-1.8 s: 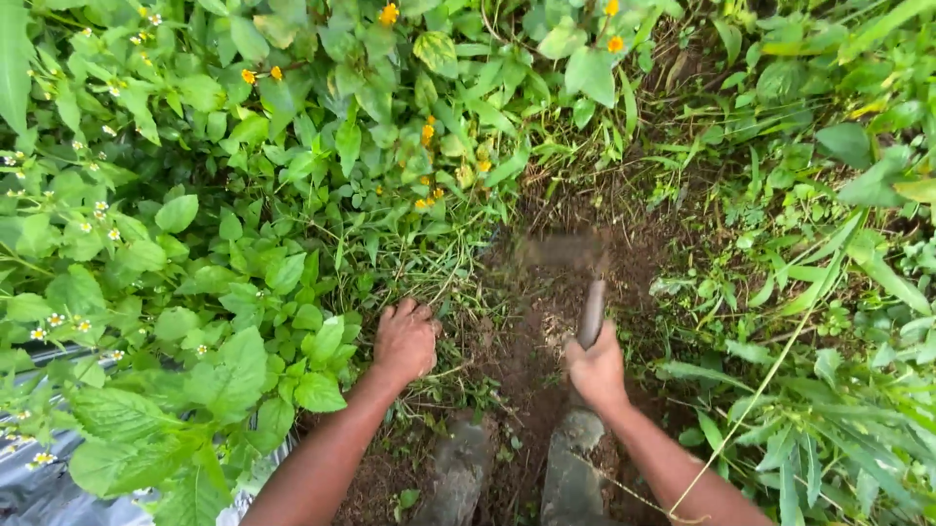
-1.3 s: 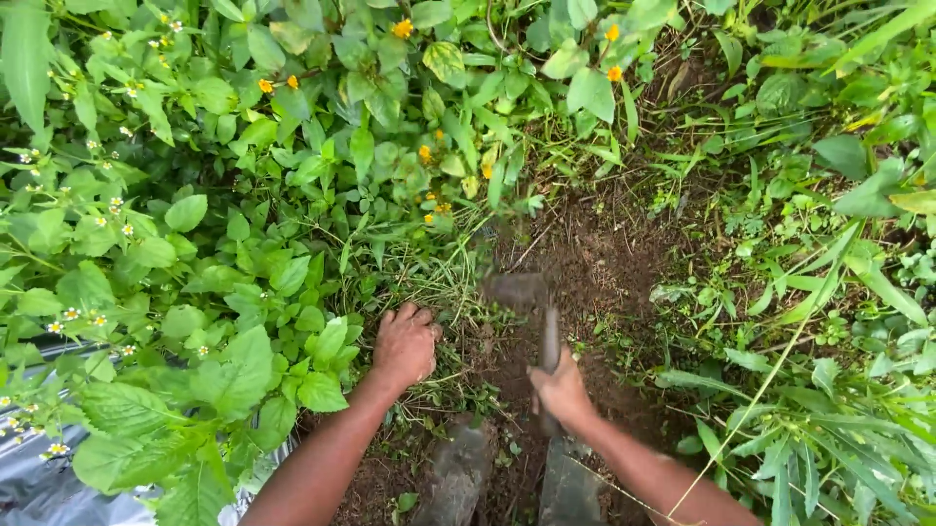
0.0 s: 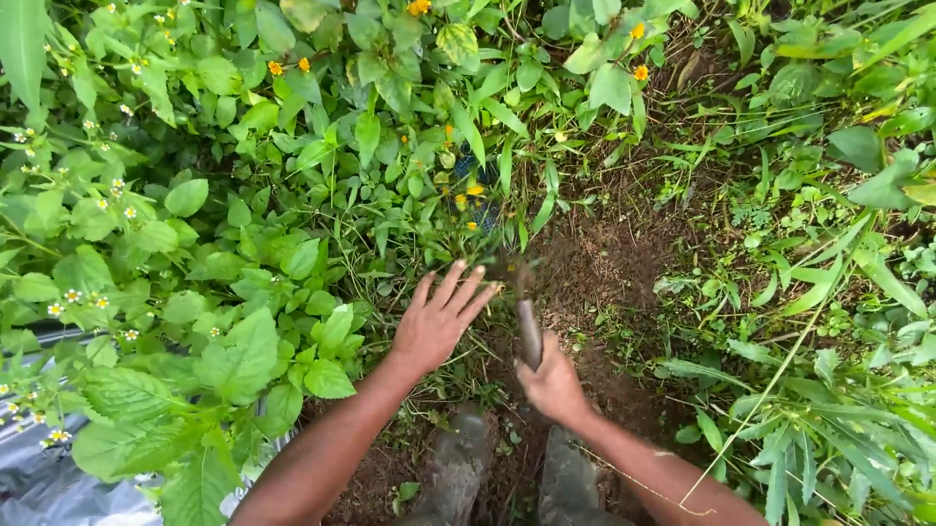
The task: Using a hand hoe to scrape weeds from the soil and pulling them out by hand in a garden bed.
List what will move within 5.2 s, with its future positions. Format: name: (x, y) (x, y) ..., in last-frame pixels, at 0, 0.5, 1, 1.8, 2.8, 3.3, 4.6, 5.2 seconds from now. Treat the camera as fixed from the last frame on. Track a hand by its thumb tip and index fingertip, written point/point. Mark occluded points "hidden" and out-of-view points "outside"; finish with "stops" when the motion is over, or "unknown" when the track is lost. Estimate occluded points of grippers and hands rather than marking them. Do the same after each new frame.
hand hoe with wooden handle: (525, 310) (571, 229) (568, 334) (567, 360) (613, 307) (597, 311) (567, 331) (549, 307)
bunch of cut green weeds: (453, 304) (458, 292) (442, 298) (453, 347) (405, 312) (344, 242) (444, 388) (438, 397)
left hand: (439, 324)/(488, 288) (443, 323)/(452, 310) (440, 326)/(449, 312) (424, 445)/(449, 364) (394, 322)/(400, 320) (359, 286)/(357, 262) (416, 442)/(447, 405) (407, 447)/(443, 409)
right hand: (515, 370)/(527, 346) (543, 297)/(566, 275) (553, 391)/(568, 375) (549, 406)/(559, 394) (581, 354)/(590, 347) (565, 357)/(578, 349) (564, 378)/(569, 371) (528, 359)/(538, 344)

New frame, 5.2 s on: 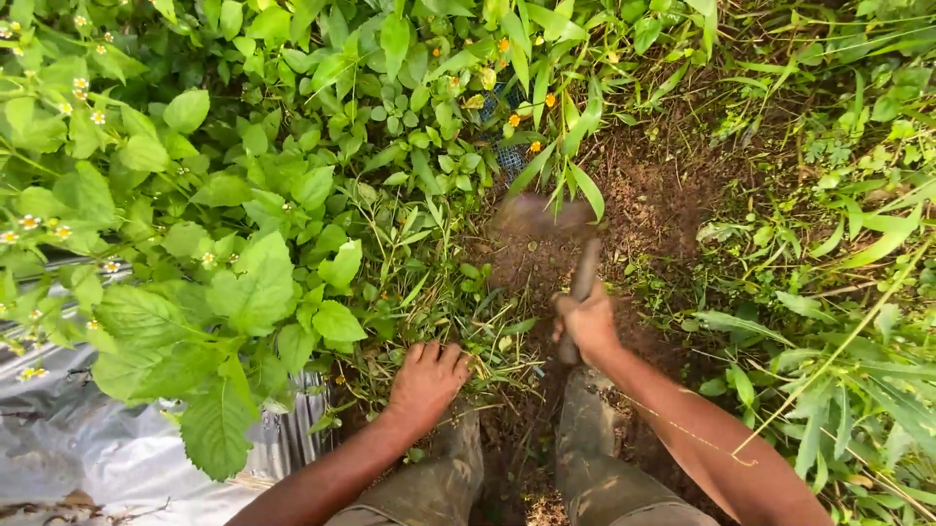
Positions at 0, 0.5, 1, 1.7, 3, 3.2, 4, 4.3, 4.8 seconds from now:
hand hoe with wooden handle: (584, 250) (609, 238) (614, 241) (566, 269) (596, 298) (633, 265) (629, 286) (565, 309) (562, 286)
bunch of cut green weeds: (461, 339) (454, 352) (451, 345) (450, 352) (468, 367) (466, 365) (469, 367) (445, 366) (441, 370)
left hand: (429, 386)/(466, 351) (451, 373)/(453, 368) (443, 370)/(447, 359) (450, 380)/(445, 366) (443, 406)/(460, 392) (444, 408)/(460, 393) (442, 408)/(466, 386) (417, 413)/(444, 379) (416, 415)/(443, 380)
right hand: (558, 304)/(569, 288) (579, 288)/(591, 275) (572, 283)/(576, 272) (555, 321)/(560, 309) (606, 352)/(608, 322) (609, 315)/(616, 297) (602, 333)/(618, 327) (568, 360)/(574, 342) (565, 341)/(572, 319)

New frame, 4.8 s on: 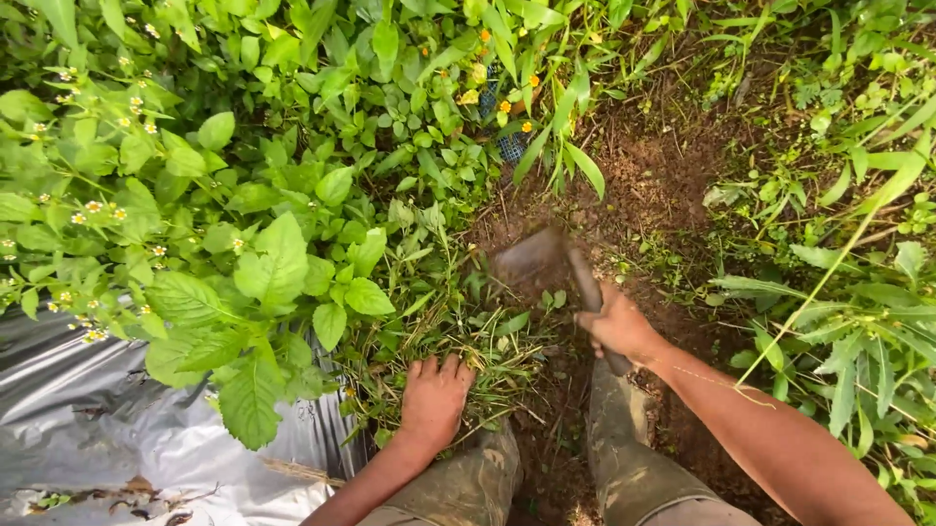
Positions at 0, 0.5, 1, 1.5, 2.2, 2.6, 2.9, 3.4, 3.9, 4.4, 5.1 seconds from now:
hand hoe with wooden handle: (570, 266) (592, 252) (601, 229) (619, 214) (611, 350) (629, 325) (691, 224) (690, 247) (614, 338) (594, 270) (314, 466)
bunch of cut green weeds: (461, 359) (463, 358) (464, 356) (466, 354) (523, 343) (538, 339) (485, 204) (529, 352) (557, 366) (534, 294) (261, 512)
left hand: (440, 404)/(463, 368) (435, 405)/(463, 366) (439, 401)/(464, 366) (435, 402)/(462, 368) (492, 361)/(547, 311) (499, 346)/(514, 326) (451, 242)/(451, 214) (526, 346)/(539, 344) (541, 348)/(556, 339) (517, 288)/(527, 271) outside/(213, 509)
right hand: (578, 320)/(584, 299) (583, 304)/(592, 290) (577, 278)/(591, 271) (580, 255)/(598, 242) (603, 388)/(604, 379) (634, 378)/(626, 356) (666, 291)/(672, 267) (662, 295)/(671, 282) (619, 395)/(615, 378) (613, 339)/(620, 314) outside/(409, 508)

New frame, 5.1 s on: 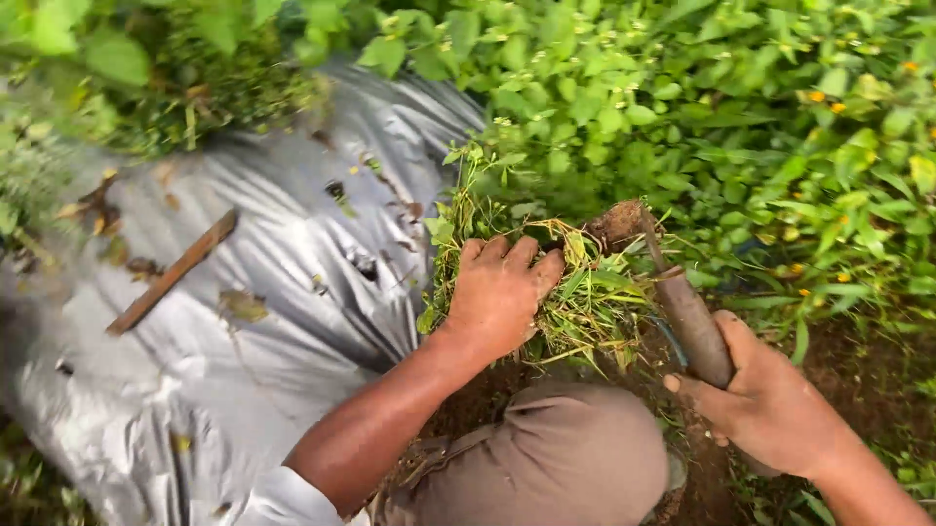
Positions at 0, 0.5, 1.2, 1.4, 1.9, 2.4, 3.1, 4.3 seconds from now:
hand hoe with wooden handle: (673, 289) (235, 375) (274, 289) (463, 217) (825, 301) (770, 360) (666, 370) (656, 342)
bunch of cut green weeds: (553, 285) (174, 444) outside hidden hidden hidden hidden hidden
left hand: (511, 305)/(551, 257) (192, 506)/(136, 429) outside (255, 478)/(227, 461) (556, 352)/(575, 337) (587, 294)/(606, 294) (604, 266)/(600, 262) (583, 263)/(596, 267)
right hand: (669, 381)/(686, 357) (307, 462)/(334, 418) (332, 379)/(358, 357) (485, 330)/(499, 260) (770, 330)/(785, 336) (737, 382)/(743, 387) (623, 356)/(624, 363) (616, 333)/(626, 338)

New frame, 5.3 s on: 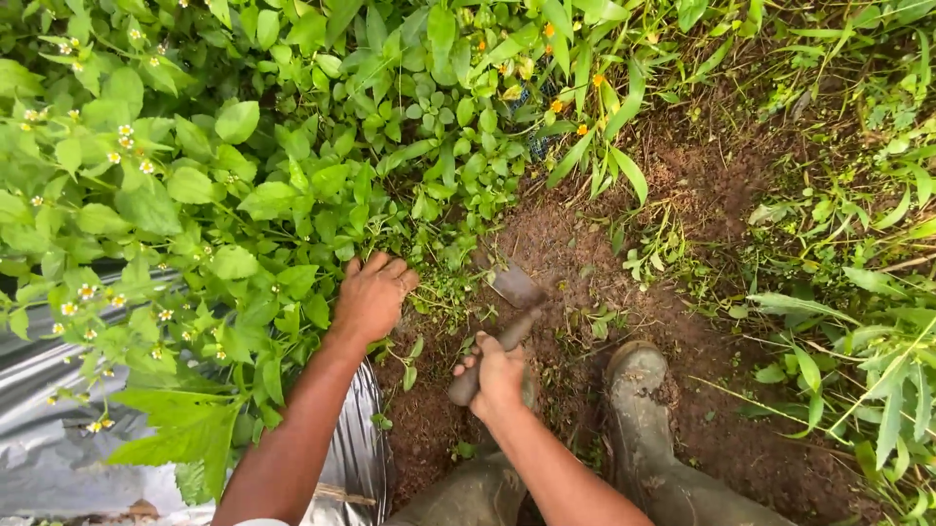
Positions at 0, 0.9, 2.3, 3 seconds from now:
hand hoe with wooden handle: (518, 321) (514, 339) (498, 346) (489, 351)
left hand: (392, 289)/(412, 289) (389, 289)/(412, 278) (411, 281)/(398, 258) (372, 289)/(381, 284)
right hand: (480, 339)/(486, 339) (479, 362)/(490, 367) (470, 380)/(477, 383) (472, 388)/(477, 392)

